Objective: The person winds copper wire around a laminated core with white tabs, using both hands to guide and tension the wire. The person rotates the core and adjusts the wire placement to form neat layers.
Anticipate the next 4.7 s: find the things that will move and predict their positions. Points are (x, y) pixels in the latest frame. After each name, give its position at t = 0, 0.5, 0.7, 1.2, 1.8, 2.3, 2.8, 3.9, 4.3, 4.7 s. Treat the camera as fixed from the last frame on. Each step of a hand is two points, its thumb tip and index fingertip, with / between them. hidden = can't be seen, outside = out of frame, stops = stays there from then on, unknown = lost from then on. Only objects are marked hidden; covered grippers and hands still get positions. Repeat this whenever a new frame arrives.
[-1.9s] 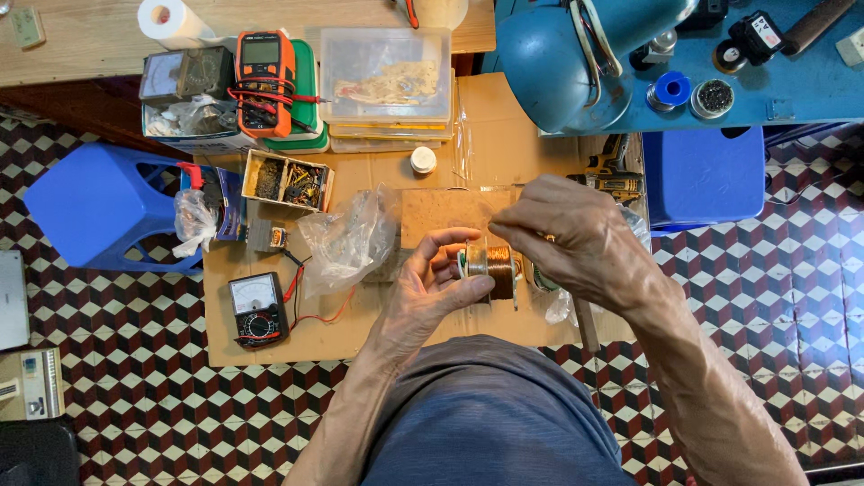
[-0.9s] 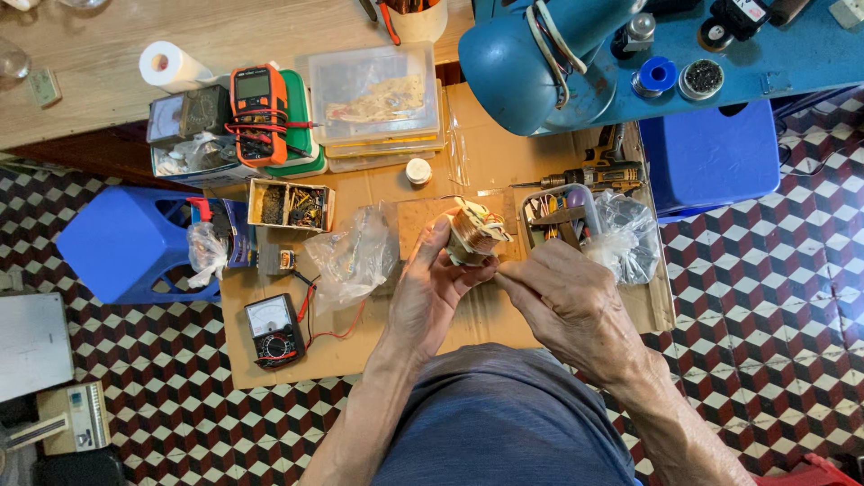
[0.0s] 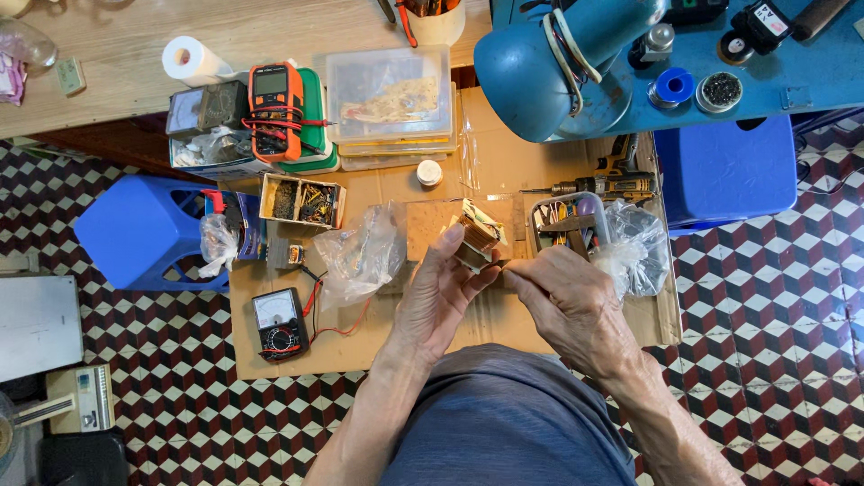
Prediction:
copper-wound core with white tabs: (475, 236) (475, 239) (477, 241) (472, 238) (447, 219) (461, 230) (484, 252) (485, 246) (472, 236) (482, 259)
thin copper wire strand: (499, 265) (504, 267) (502, 260) (494, 262) (490, 246) (493, 252) (516, 248) (490, 261) (488, 273) (483, 227)
left hand: (450, 235)/(473, 232) (458, 236)/(469, 224) (461, 239)/(467, 222) (462, 255)/(471, 227) (430, 228)/(447, 218) (436, 234)/(459, 227) (465, 263)/(478, 234) (478, 262)/(473, 225) (455, 245)/(463, 219) (466, 275)/(468, 234)
right hand: (514, 281)/(514, 272) (519, 279)/(518, 274) (514, 271)/(513, 263) (506, 271)/(499, 263) (504, 265)/(507, 262) (501, 262)/(499, 259) (513, 249)/(504, 248) (497, 267)/(500, 256) (499, 294)/(499, 289) (491, 220)/(488, 216)

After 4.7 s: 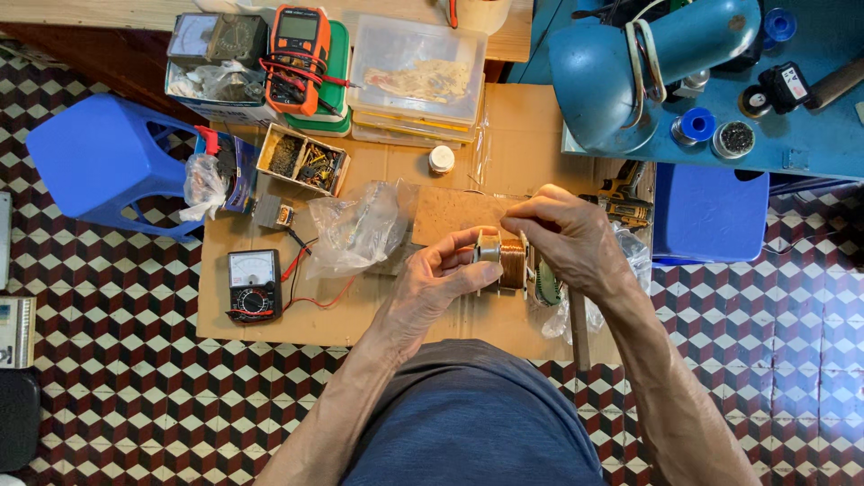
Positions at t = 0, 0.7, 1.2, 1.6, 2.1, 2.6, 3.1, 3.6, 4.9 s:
copper-wound core with white tabs: (504, 261) (497, 264) (487, 235) (498, 257) (499, 259) (502, 255) (484, 221) (492, 235) (479, 257)
thin copper wire strand: (505, 229) (512, 242) (494, 275) (517, 231) (514, 230) (523, 247) (503, 268) (498, 270) (497, 248)
left hand: (491, 272)/(490, 234) (489, 276)/(483, 232) (473, 241)/(477, 214) (484, 264)/(487, 232) (490, 268)/(482, 228) (502, 266)/(492, 225) (476, 228)/(467, 202) (478, 239)/(483, 217) (476, 280)/(470, 233)
right hand: (516, 225)/(512, 220) (519, 246)/(519, 235) (499, 297)/(499, 289) (505, 245)/(499, 241) (522, 231)/(523, 221) (531, 256)/(537, 248) (513, 296)/(517, 286) (508, 289)/(508, 281) (508, 257)/(509, 245)

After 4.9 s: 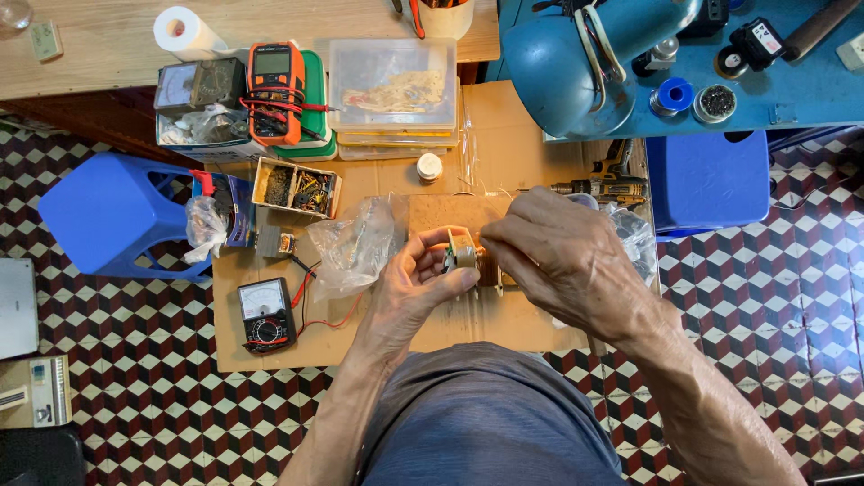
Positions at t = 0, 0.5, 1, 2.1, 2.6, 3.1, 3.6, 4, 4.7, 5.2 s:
copper-wound core with white tabs: (468, 254) (461, 225) (466, 237) (480, 257) (472, 256) (473, 244) (485, 275) (483, 264) (497, 277) (475, 224)
thin copper wire strand: (481, 242) (479, 267) (482, 259) (478, 226) (477, 229) (479, 276) (476, 230) (483, 227) (494, 228) (495, 252)
left hand: (467, 277)/(458, 232) (442, 229)/(452, 214) (438, 233)/(460, 230) (467, 251)/(465, 230) (459, 240)/(457, 225) (451, 232)/(453, 220) (464, 262)/(474, 241) (472, 257)/(472, 230) (486, 291)/(484, 241) (456, 218)/(457, 203)
right hand: (492, 249)/(491, 237) (489, 290)/(488, 280) (493, 271)/(492, 262) (485, 231)/(477, 231) (486, 229)/(488, 225) (491, 288)/(487, 278) (485, 214)/(477, 211) (494, 222)/(492, 212) (500, 201)/(504, 196) (510, 272)/(507, 258)

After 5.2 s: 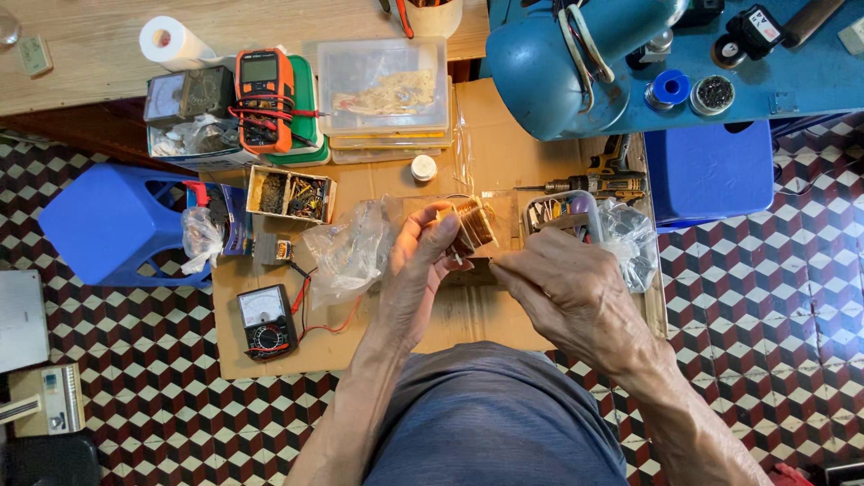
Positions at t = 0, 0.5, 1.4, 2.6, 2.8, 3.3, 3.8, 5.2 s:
copper-wound core with white tabs: (467, 227) (481, 234) (458, 239) (412, 297) (414, 307) (423, 284) (463, 263) (478, 240)
thin copper wire strand: (486, 257) (496, 252) (467, 216) (453, 310) (458, 317) (472, 324) (501, 311) (512, 263)
left hand: (446, 223)/(448, 205) (459, 232)/(476, 229) (425, 224)/(462, 229) (425, 310)/(406, 287) (433, 319)/(407, 297) (446, 305)/(405, 268) (473, 289)/(453, 243) (456, 237)/(470, 232)
right hand: (501, 276)/(498, 263) (512, 266)/(506, 252) (477, 213)/(476, 209) (483, 322)/(482, 312) (488, 330)/(488, 321) (512, 354)/(507, 339) (534, 346)/(529, 336) (533, 277)/(531, 271)

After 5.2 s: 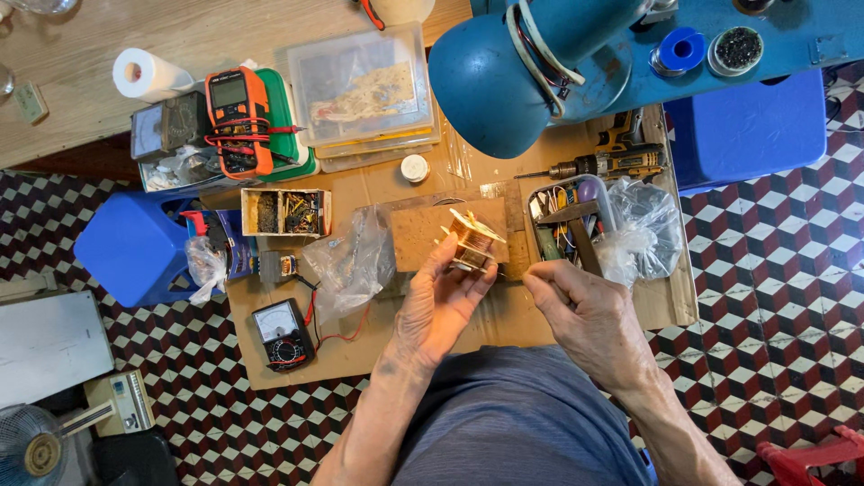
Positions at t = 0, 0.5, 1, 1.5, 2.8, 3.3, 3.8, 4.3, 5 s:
copper-wound core with white tabs: (471, 243) (474, 249) (474, 248) (485, 265) (387, 288) (404, 282) (408, 278) (456, 312) (506, 384)
left hand: (446, 244)/(464, 234) (441, 241)/(468, 235) (443, 241)/(473, 233) (456, 260)/(482, 255) (353, 295)/(398, 276) (373, 286)/(404, 271) (372, 281)/(421, 265) (415, 308)/(472, 293) (497, 429)/(505, 317)
right hand: (532, 282)/(532, 274) (528, 274)/(527, 266) (531, 280)/(530, 274) (535, 271)/(528, 255) (591, 285)/(587, 275) (621, 276)/(623, 266) (593, 274)/(589, 270) (549, 247)/(549, 245) (529, 192)/(532, 188)

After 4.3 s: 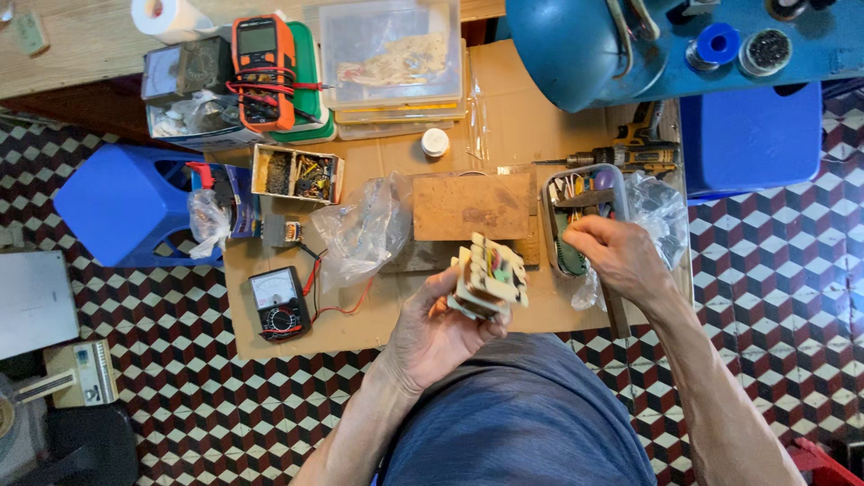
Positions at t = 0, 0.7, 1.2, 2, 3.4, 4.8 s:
copper-wound core with white tabs: (487, 279) (534, 352) (529, 347) (526, 337) (473, 216) (474, 209)
thin copper wire strand: (537, 250) (551, 243) (548, 244) (569, 264) (524, 281) (507, 262)
left hand: (449, 270)/(501, 264) (525, 392)/(533, 290) (521, 388)/(531, 297) (508, 361)/(511, 317) (479, 251)/(449, 198) (467, 228)/(458, 195)
right hand: (570, 231)/(567, 231) (571, 166)/(572, 165) (564, 169)/(569, 164) (583, 215)/(609, 205) (568, 346)/(574, 331) (531, 295)/(529, 285)

